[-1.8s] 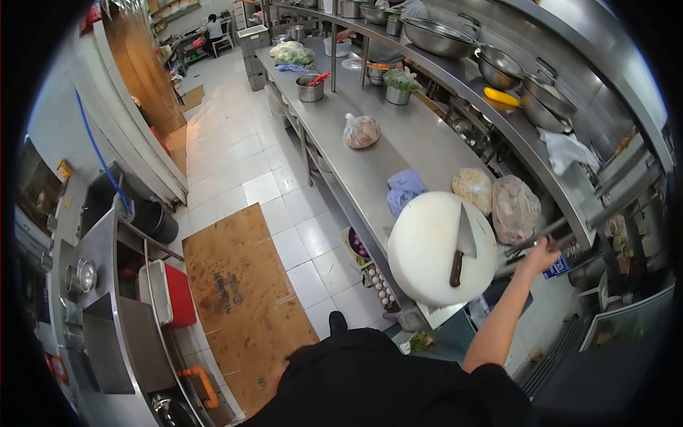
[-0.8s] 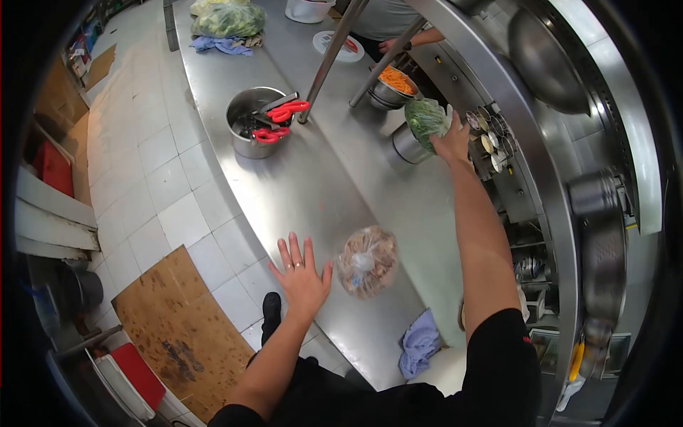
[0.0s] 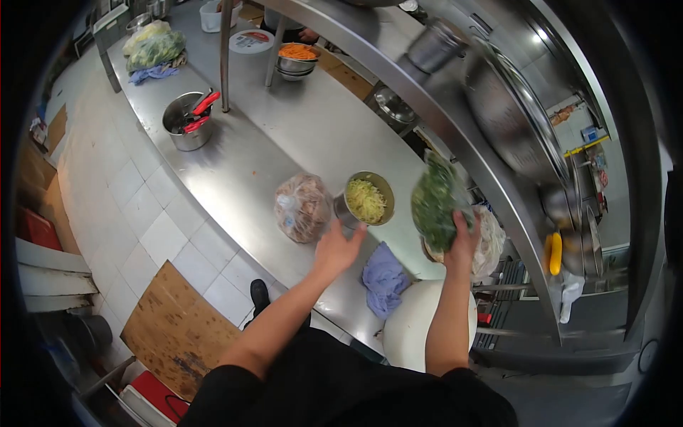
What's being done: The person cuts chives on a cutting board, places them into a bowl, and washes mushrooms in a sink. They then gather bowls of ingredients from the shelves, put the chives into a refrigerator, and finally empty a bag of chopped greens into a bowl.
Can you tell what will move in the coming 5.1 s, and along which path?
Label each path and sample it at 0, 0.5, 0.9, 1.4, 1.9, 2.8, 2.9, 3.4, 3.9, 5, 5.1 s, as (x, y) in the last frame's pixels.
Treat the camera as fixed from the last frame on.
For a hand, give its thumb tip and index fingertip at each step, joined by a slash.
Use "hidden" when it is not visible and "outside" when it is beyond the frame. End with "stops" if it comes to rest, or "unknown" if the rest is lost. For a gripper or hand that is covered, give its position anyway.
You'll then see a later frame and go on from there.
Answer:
clear plastic bag of chopped greens: (440, 203) (436, 325) (427, 327) (432, 319) hidden hidden hidden hidden hidden hidden hidden
steel pot of yellow shredded vegetables: (365, 200) (328, 287) (289, 306) hidden hidden hidden hidden hidden hidden hidden hidden
left hand: (355, 227)/(340, 223) (302, 304)/(302, 310) (270, 317)/(268, 321) (303, 290)/(302, 287) (314, 386)/(307, 383) outside/(405, 426) outside outside outside outside outside
right hand: (459, 209)/(466, 203) (428, 333)/(441, 326) (426, 325)/(436, 322) (429, 343)/(447, 330) outside outside outside outside outside stops

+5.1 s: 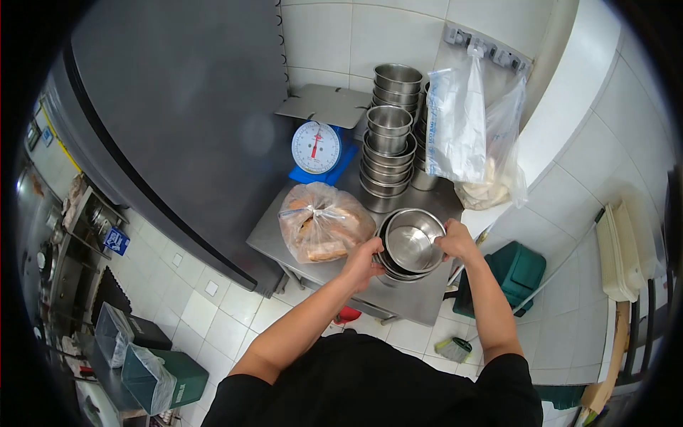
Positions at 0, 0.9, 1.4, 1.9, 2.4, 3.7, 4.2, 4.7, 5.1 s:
wide steel pot: (397, 263) (352, 237) (243, 341) outside (96, 390) hidden hidden hidden hidden
small steel pot: (414, 240) (420, 223) (394, 250) hidden hidden hidden hidden hidden hidden
left hand: (382, 242)/(383, 244) (322, 236)/(314, 241) (213, 356)/(211, 361) outside outside unknown
right hand: (439, 236)/(444, 230) (451, 202)/(448, 197) (389, 242)/(399, 221) outside (102, 387)/(105, 394) unknown

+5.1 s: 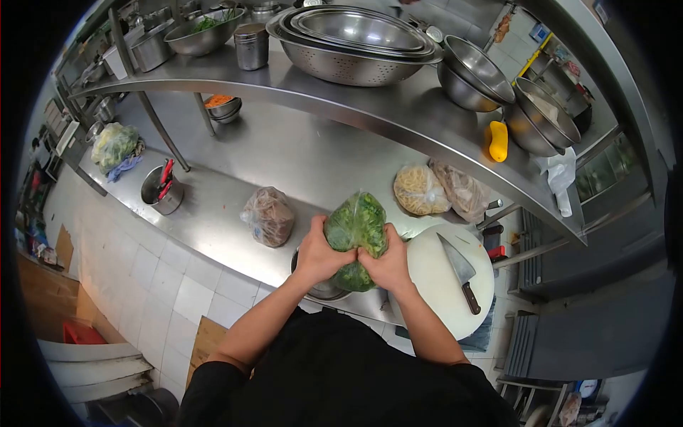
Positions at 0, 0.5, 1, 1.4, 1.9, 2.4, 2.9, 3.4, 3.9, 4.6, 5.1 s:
clear plastic bag of chopped greens: (356, 237) (350, 252) (344, 255) (347, 246) (336, 239) (335, 238) (332, 240) (346, 248) (347, 254) (334, 244) (338, 249)
left hand: (356, 249)/(327, 214) (335, 249)/(321, 228) (322, 248)/(323, 233) (325, 245)/(327, 232) (324, 244)/(321, 234) (323, 245)/(321, 234) (320, 246)/(320, 231) (311, 248)/(312, 236) (305, 250)/(312, 222) (325, 237)/(323, 213) (329, 254)/(327, 227)
right hand: (362, 246)/(372, 231) (352, 254)/(359, 239) (352, 252)/(358, 235) (356, 240)/(376, 207) (336, 242)/(356, 199) (338, 240)/(352, 199) (333, 242)/(345, 198) (377, 235)/(380, 205) (380, 226)/(376, 220) (343, 260)/(339, 245) (355, 235)/(357, 231)

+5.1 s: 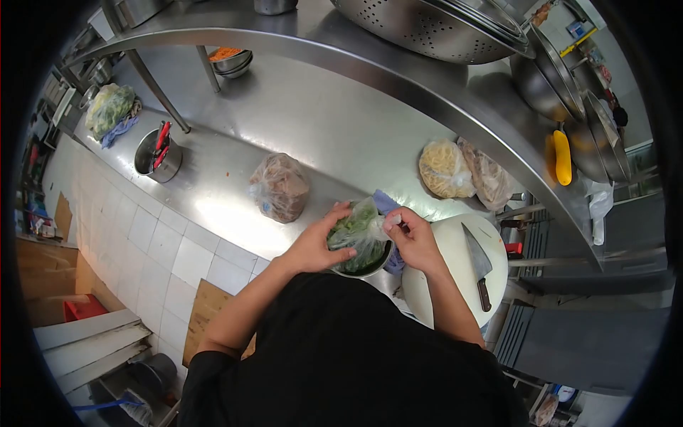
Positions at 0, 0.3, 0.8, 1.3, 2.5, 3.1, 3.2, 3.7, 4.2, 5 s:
left hand: (353, 248)/(353, 215) (363, 239)/(361, 204) (359, 231)/(358, 211) (347, 222)/(342, 198) (341, 235)/(344, 208) (332, 247)/(337, 227) (333, 242)/(334, 220) (333, 241)/(339, 229) (345, 229)/(344, 214) (348, 221)/(345, 208)
right hand: (384, 228)/(385, 222) (367, 222)/(367, 211) (387, 232)/(386, 228) (381, 216)/(379, 215) (361, 244)/(361, 234) (365, 231)/(360, 224) (363, 233)/(359, 227) (360, 245)/(356, 238) (372, 244)/(369, 227) (361, 241)/(369, 200)

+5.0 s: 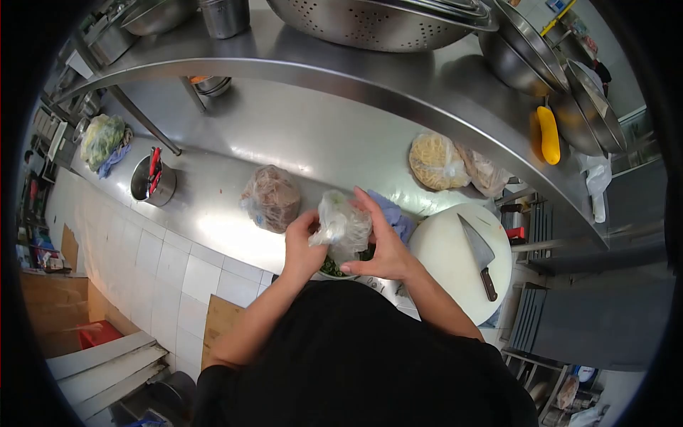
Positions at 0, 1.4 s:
clear plastic bag of chopped greens: (341, 226) (579, 304)
wide steel pot: (341, 259) (346, 243)
left hand: (334, 227)/(331, 213) (310, 248)/(304, 252)
right hand: (347, 245)/(351, 203) (578, 309)/(583, 300)

